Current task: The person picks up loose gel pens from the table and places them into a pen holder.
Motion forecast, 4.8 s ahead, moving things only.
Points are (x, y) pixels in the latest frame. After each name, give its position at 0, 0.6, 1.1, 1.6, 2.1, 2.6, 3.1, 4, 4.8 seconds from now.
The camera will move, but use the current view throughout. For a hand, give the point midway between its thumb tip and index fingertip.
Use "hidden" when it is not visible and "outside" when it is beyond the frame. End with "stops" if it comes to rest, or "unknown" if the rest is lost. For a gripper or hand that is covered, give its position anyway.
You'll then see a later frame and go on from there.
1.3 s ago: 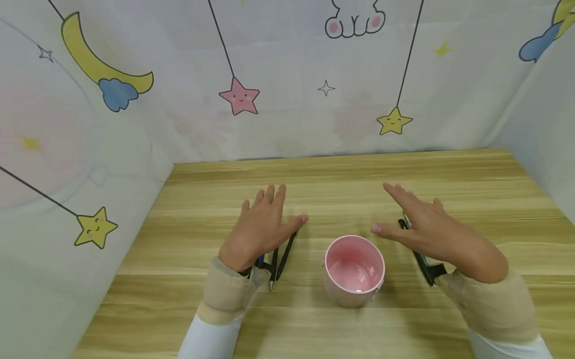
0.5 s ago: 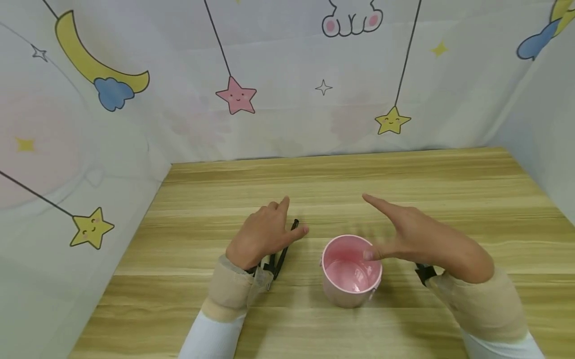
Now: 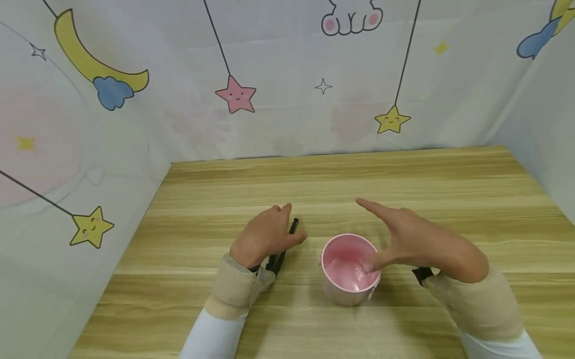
black gel pen: (285, 248) (285, 248) (285, 248) (285, 248) (290, 245) (293, 236) (295, 233) (300, 226) (303, 220)
left hand: (292, 221) (292, 225) (290, 234) (286, 237) (284, 236) (289, 230) (295, 216) (299, 209) (302, 202)
right hand: (353, 231) (350, 237) (344, 246) (341, 255) (341, 261) stops

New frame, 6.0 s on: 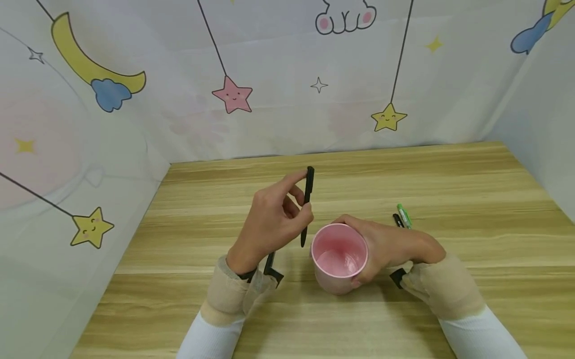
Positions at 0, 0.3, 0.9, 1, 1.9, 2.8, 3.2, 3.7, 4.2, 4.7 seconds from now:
black gel pen: (306, 206) (312, 209) (316, 211) (317, 212) (334, 242) (335, 249) stops
left hand: (304, 191) (310, 193) (312, 199) (312, 201) (317, 218) (314, 213) (312, 213) (309, 211) stops

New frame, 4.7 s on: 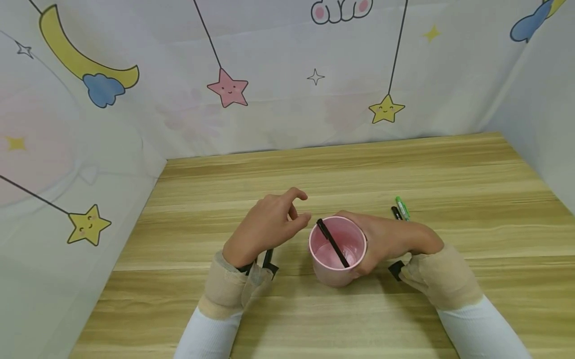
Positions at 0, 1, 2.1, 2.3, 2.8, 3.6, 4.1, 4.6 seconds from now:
left hand: (304, 208) (295, 211) (286, 214) (284, 214) (278, 222) (274, 227) stops

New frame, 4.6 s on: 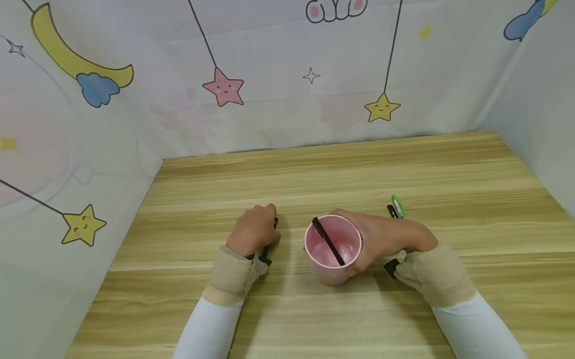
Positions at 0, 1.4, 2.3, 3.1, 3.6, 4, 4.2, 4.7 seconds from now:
black gel pen with white lettering: (267, 248) (267, 246) (268, 242) (271, 233) (275, 229) (276, 226) (277, 225) (279, 221)
left hand: (267, 228) (271, 223) (275, 215) (277, 206) (279, 203) (279, 200) (279, 198) (280, 196)

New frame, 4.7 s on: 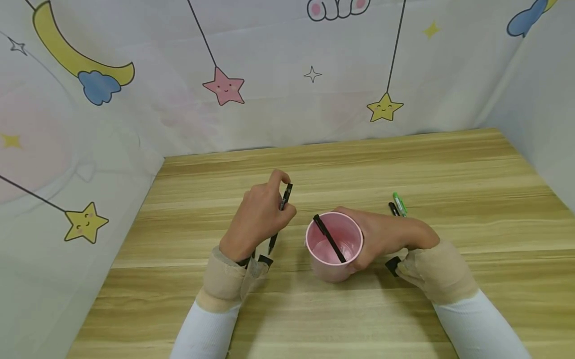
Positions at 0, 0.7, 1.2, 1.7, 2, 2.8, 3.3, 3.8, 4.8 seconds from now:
black gel pen with white lettering: (279, 220) (281, 216) (283, 212) (284, 208) (285, 207) (288, 199) (288, 197) (288, 199) (296, 200)
left hand: (280, 195) (281, 191) (281, 187) (281, 183) (283, 182) (280, 176) (277, 172) (277, 174) (285, 178)

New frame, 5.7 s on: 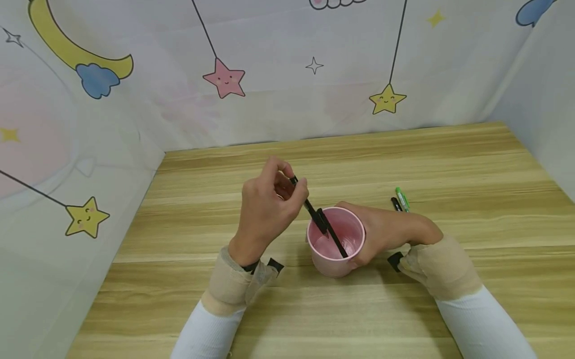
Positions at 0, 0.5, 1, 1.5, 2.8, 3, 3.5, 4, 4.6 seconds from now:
black gel pen with white lettering: (308, 204) (328, 233) stops

